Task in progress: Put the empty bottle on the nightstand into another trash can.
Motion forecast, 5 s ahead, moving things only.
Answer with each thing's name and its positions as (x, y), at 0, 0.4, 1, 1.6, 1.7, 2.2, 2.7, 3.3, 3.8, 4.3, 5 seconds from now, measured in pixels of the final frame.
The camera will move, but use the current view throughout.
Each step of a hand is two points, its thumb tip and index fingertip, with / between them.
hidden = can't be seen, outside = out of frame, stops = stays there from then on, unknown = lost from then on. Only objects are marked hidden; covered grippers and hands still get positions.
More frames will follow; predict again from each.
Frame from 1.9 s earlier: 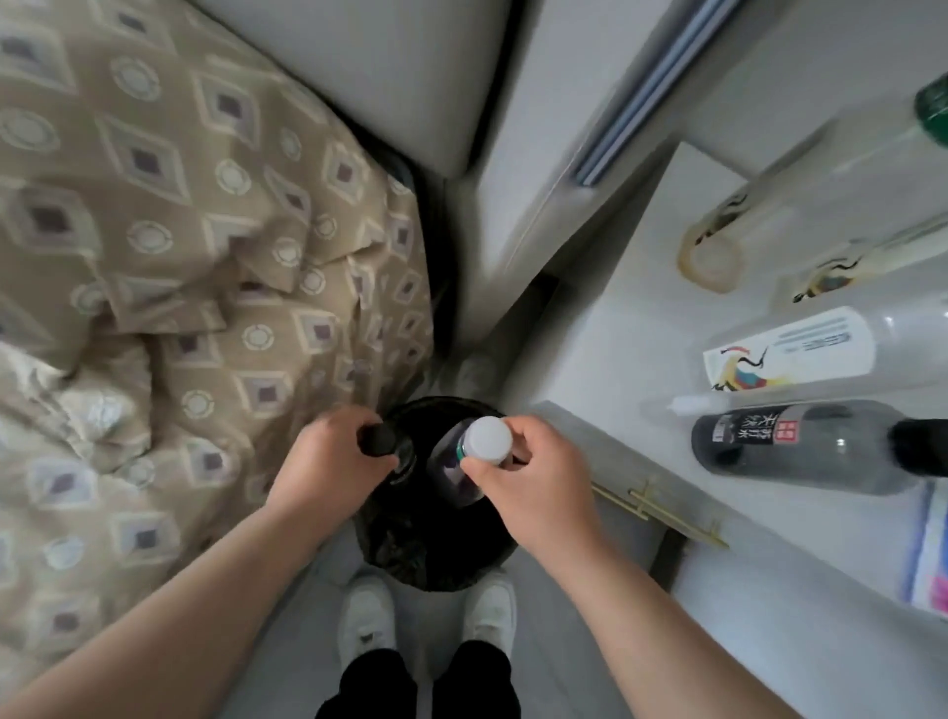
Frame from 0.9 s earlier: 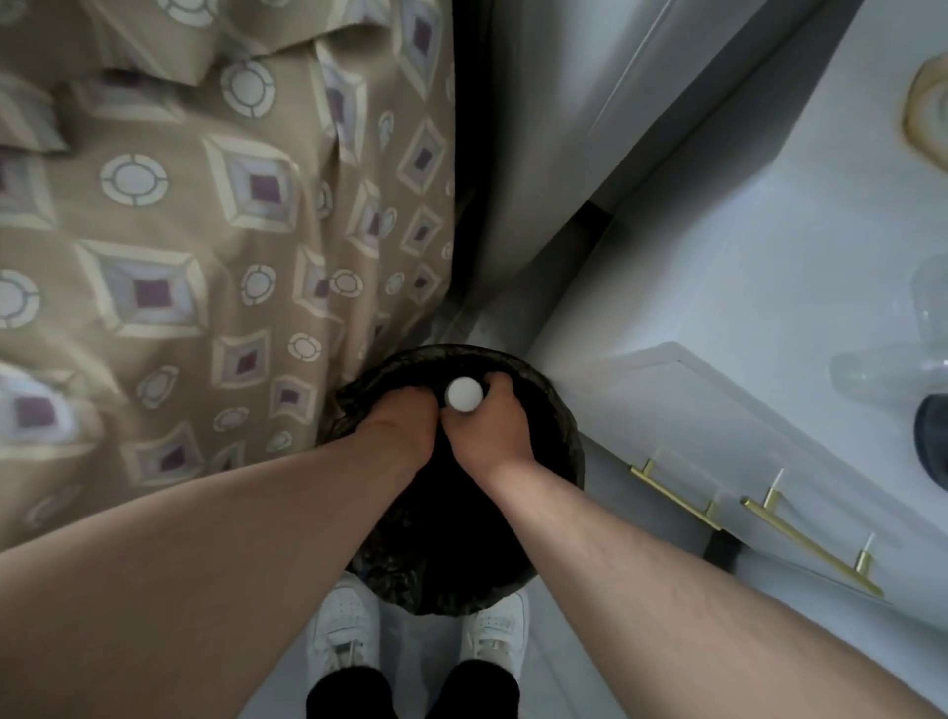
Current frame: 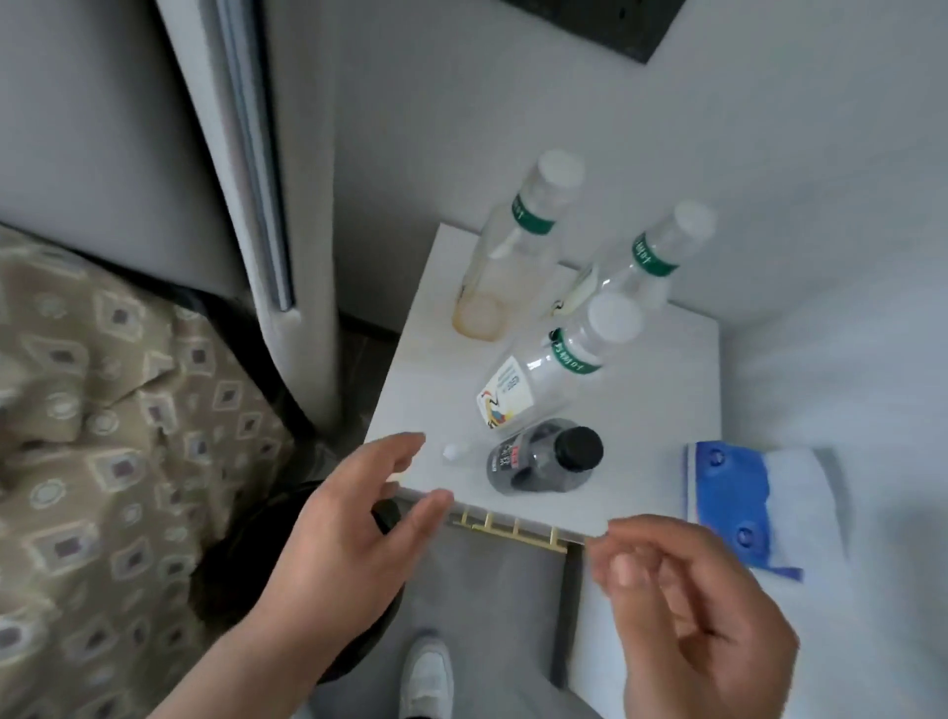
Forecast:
large clear bottle with green neck band: (542, 374) (542, 374) (427, 328) (255, 591) (272, 581) (300, 577) hidden hidden hidden (278, 622) (278, 622)
gray bottle with black cap and black label: (539, 458) (539, 458) (584, 491) (389, 568) (380, 559) (357, 532) (369, 541) hidden hidden hidden hidden
small clear spray bottle: (461, 452) (461, 452) (461, 452) (461, 452) (461, 452) (461, 452) (461, 452) (461, 452) (461, 452) (454, 451) (160, 656)
large clear bottle with green neck band: (622, 277) (622, 277) (622, 277) (622, 277) (622, 277) (622, 277) (622, 277) (622, 277) (622, 277) (576, 294) (418, 474)
left hand: (450, 495)/(434, 436) (627, 348)/(587, 239) (461, 320)/(407, 238) (235, 630)/(187, 621) (250, 613)/(215, 600) (283, 599)/(252, 593) (278, 612)/(279, 587) (274, 575)/(252, 586) (471, 450)/(425, 382) (482, 437)/(467, 426) (191, 654)/(149, 675)
right hand: (611, 559)/(596, 535) (545, 457)/(576, 417) (639, 525)/(664, 473) (365, 612)/(359, 577) (352, 600)/(353, 571) (316, 576)/(327, 551) (349, 568)/(346, 567) (305, 577)/(301, 564) (651, 389)/(658, 380) (649, 240)/(672, 213) (355, 623)/(377, 498)

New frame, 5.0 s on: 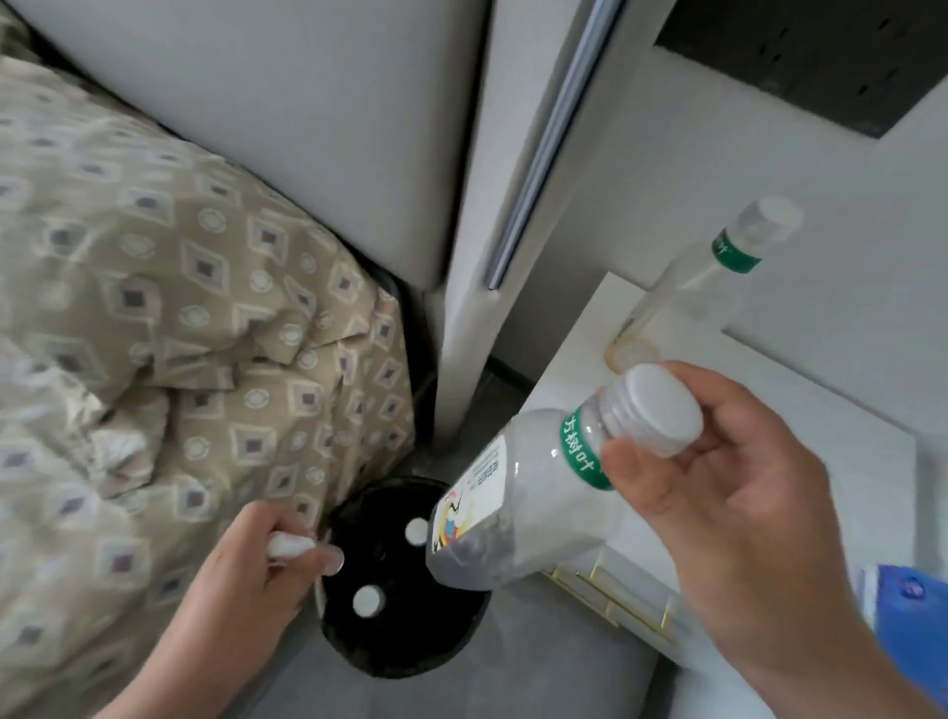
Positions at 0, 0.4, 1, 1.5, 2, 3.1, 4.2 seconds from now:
small clear spray bottle: (302, 553) (335, 532) (369, 541) hidden hidden hidden hidden
large clear bottle with green neck band: (541, 489) (433, 546) (421, 562) (419, 558) hidden hidden hidden
large clear bottle with brown residue: (693, 293) (693, 293) (693, 293) (693, 293) (693, 293) (716, 299) (355, 578)
left hand: (333, 555)/(309, 551) (343, 520)/(324, 524) (379, 544)/(366, 535) (364, 543)/(355, 531) (464, 457)/(459, 432) (578, 483)/(558, 406) (310, 634)/(312, 631)
right hand: (603, 468)/(628, 382) (415, 502)/(425, 470) (395, 516)/(405, 499) (406, 507)/(415, 488) (555, 422)/(544, 408) (722, 250)/(736, 243) (396, 543)/(401, 522)

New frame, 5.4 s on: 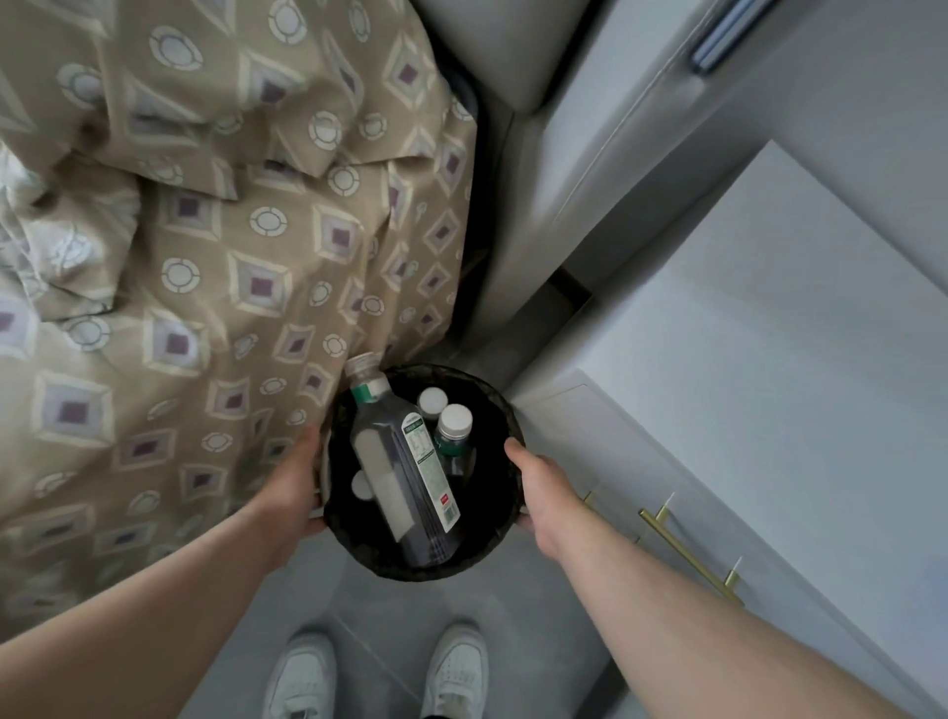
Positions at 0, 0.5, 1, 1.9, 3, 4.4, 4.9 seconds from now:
trash can with black liner: (422, 474) (460, 553) hidden hidden hidden hidden hidden
left hand: (311, 418)/(352, 448) (305, 544)/(324, 532) unknown
right hand: (499, 439)/(495, 453) (593, 517)/(593, 532) unknown

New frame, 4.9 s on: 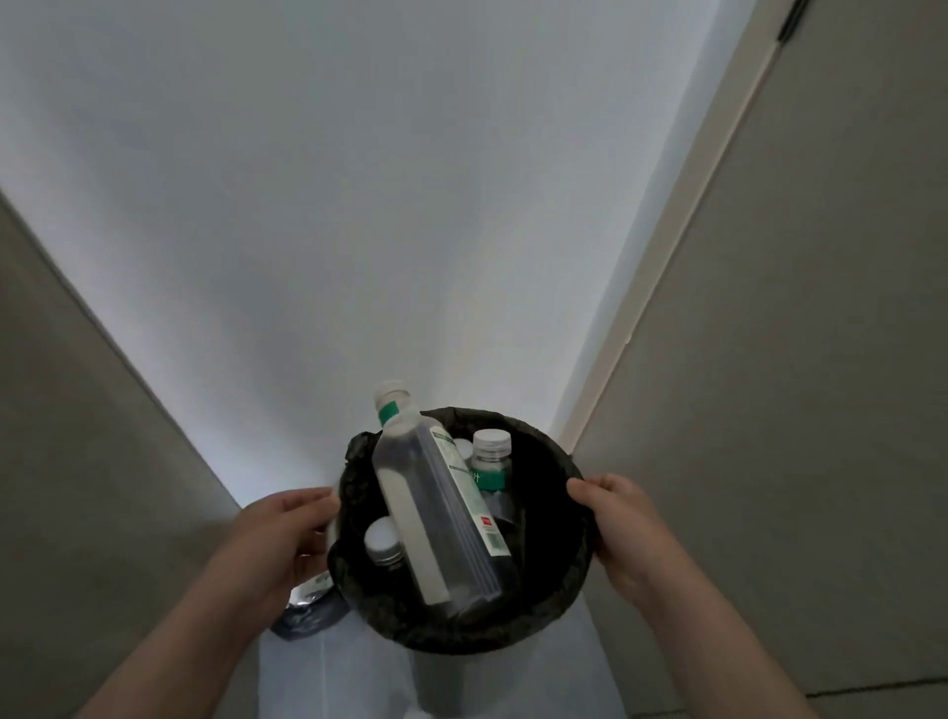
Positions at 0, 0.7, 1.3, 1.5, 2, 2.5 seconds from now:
trash can with black liner: (461, 537) (443, 507) (425, 529) stops
left hand: (342, 503)/(355, 500) (386, 524)/(394, 519) (379, 545)/(385, 547) (383, 542)/(388, 541) (381, 535)/(381, 532) (382, 529)/(384, 539)
right hand: (564, 488)/(566, 493) (485, 478)/(484, 483) (461, 509)/(462, 513) (462, 508)/(463, 511) (462, 514)/(462, 515) (451, 512)/(463, 510)

